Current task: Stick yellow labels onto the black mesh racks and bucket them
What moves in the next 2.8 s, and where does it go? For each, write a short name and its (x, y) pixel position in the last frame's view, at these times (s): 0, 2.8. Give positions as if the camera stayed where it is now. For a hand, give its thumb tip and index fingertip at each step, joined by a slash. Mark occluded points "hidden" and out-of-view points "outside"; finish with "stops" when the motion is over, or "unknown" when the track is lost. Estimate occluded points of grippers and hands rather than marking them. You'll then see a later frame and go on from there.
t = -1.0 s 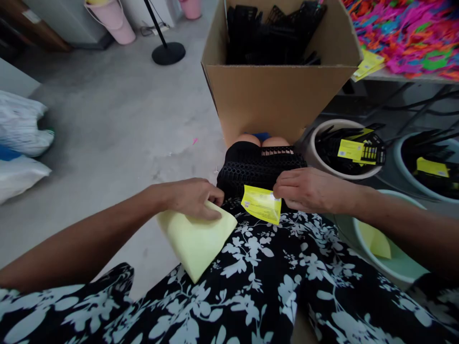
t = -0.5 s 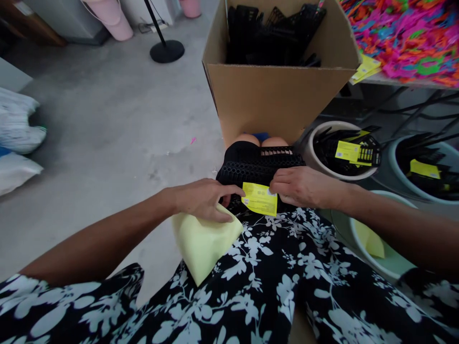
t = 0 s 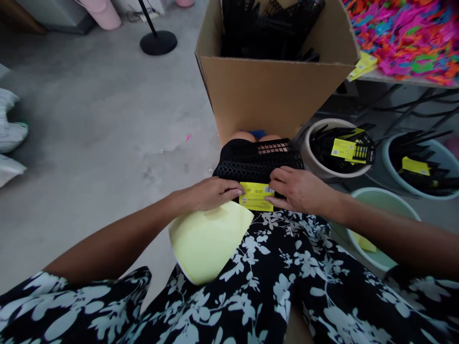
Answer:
yellow label: (256, 196) outside
black mesh rack: (255, 182) outside
left hand: (242, 193)/(243, 197) (248, 153)/(248, 138)
right hand: (268, 199)/(275, 194) (353, 76)/(363, 66)

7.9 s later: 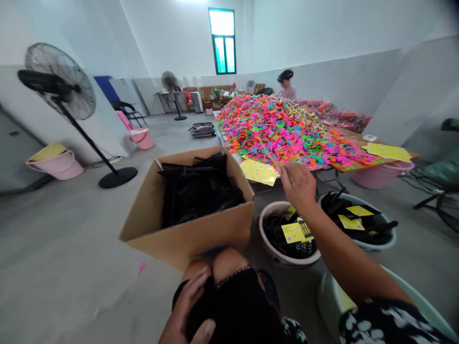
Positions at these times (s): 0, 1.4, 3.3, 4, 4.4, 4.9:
yellow label sheet: hidden (188, 341) outside outside outside outside
left hand: (210, 316)/(206, 271) outside/(202, 320) outside outside outside outside
right hand: (278, 173)/(275, 170) (222, 330)/(223, 329) outside outside outside outside

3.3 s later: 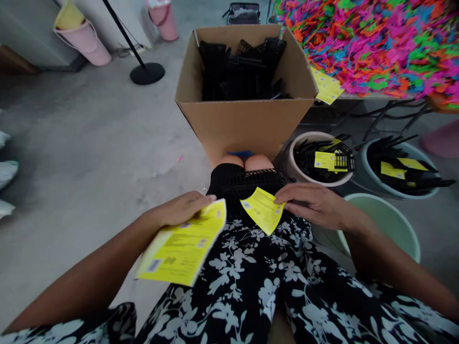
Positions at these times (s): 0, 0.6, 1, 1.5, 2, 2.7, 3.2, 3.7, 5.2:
yellow label sheet: (184, 245) (199, 254) (202, 251) (225, 215) (199, 246) (187, 249) (209, 212) (229, 178) (196, 185)
yellow label: (263, 209) (259, 207) (255, 205) (255, 202) (255, 200) (254, 201) (321, 151) hidden (379, 169)
black mesh rack: (255, 189) (255, 189) (249, 195) (251, 194) (255, 195) (254, 199) (332, 157) hidden (388, 173)
left hand: (216, 199)/(204, 219) (225, 217)/(236, 200) (227, 216)/(242, 199) (230, 214)/(242, 199) (228, 219)/(241, 201) (213, 222)/(240, 215) unknown
right hand: (287, 206)/(275, 206) (268, 205)/(269, 207) (264, 203)/(261, 206) (262, 203)/(265, 201) (250, 225)/(244, 201) (265, 221)/(263, 196) (324, 175)/(339, 159) (377, 134)/(372, 142) (283, 161)/(282, 166)

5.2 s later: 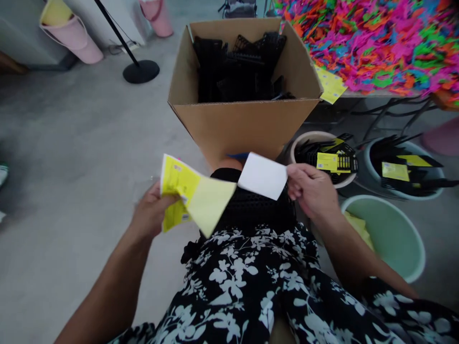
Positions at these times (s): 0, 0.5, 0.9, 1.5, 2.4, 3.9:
yellow label sheet: (194, 196) (196, 275) (206, 267) (209, 263) (211, 261) hidden
yellow label: (263, 176) (257, 216) (257, 216) (252, 218) (252, 216) (411, 155)
black mesh rack: (258, 205) (258, 205) (257, 207) (256, 210) (257, 210) (422, 163)
left hand: (182, 193)/(177, 185) (227, 240)/(237, 220) (235, 237)/(244, 217) (235, 234)/(243, 214) (238, 231)/(242, 209) unknown
right hand: (289, 170)/(286, 174) (278, 238)/(268, 233) (278, 234)/(271, 230) (271, 236)/(265, 233) (269, 234)/(264, 229) (397, 161)/(413, 165)

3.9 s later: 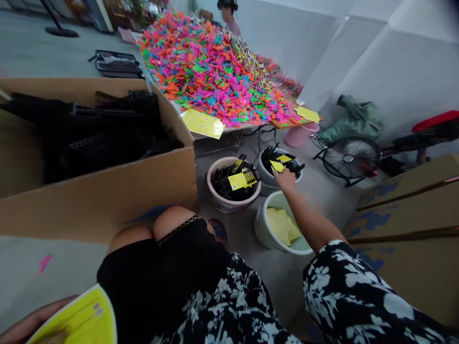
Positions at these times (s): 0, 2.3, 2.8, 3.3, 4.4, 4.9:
yellow label sheet: hidden hidden hidden (89, 293) (106, 276) (100, 323)
yellow label: (278, 166) (279, 167) (283, 164) (289, 172) stops
black mesh rack: (285, 168) (282, 167) (286, 165) (291, 176) stops
right hand: (275, 171)/(283, 170) (272, 151)/(276, 150) (269, 171)/(270, 166) (245, 167)/(251, 166) (152, 269)/(163, 252) (94, 319)/(101, 283)

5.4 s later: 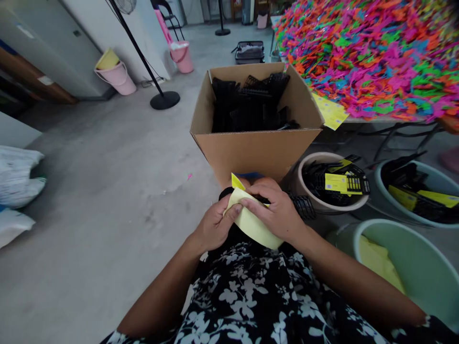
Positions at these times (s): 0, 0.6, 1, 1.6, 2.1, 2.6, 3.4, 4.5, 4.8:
yellow label sheet: (252, 218) (262, 222) (221, 189) (197, 271) (228, 241) (230, 242) (234, 242) (228, 237) (230, 239)
yellow label: hidden hidden (273, 176) (296, 197) (282, 202) (278, 207) stops
black mesh rack: (287, 210) (287, 210) (287, 210) (287, 210) (276, 205) stops
left hand: (241, 208)/(248, 203) (244, 220)/(252, 198) (201, 201)/(200, 198) (239, 215)/(223, 229) (257, 216)/(260, 206) (257, 218)/(260, 203) (267, 217)/(267, 214) (264, 226)/(267, 196) (264, 223)/(268, 193)
right hand: (244, 201)/(242, 196) (251, 194)/(246, 198) (293, 167)/(292, 174) (306, 199)/(307, 201) (296, 204)/(291, 204) (292, 206)/(287, 209) (288, 210)/(286, 205) (282, 226)/(280, 201) (286, 219)/(283, 215)

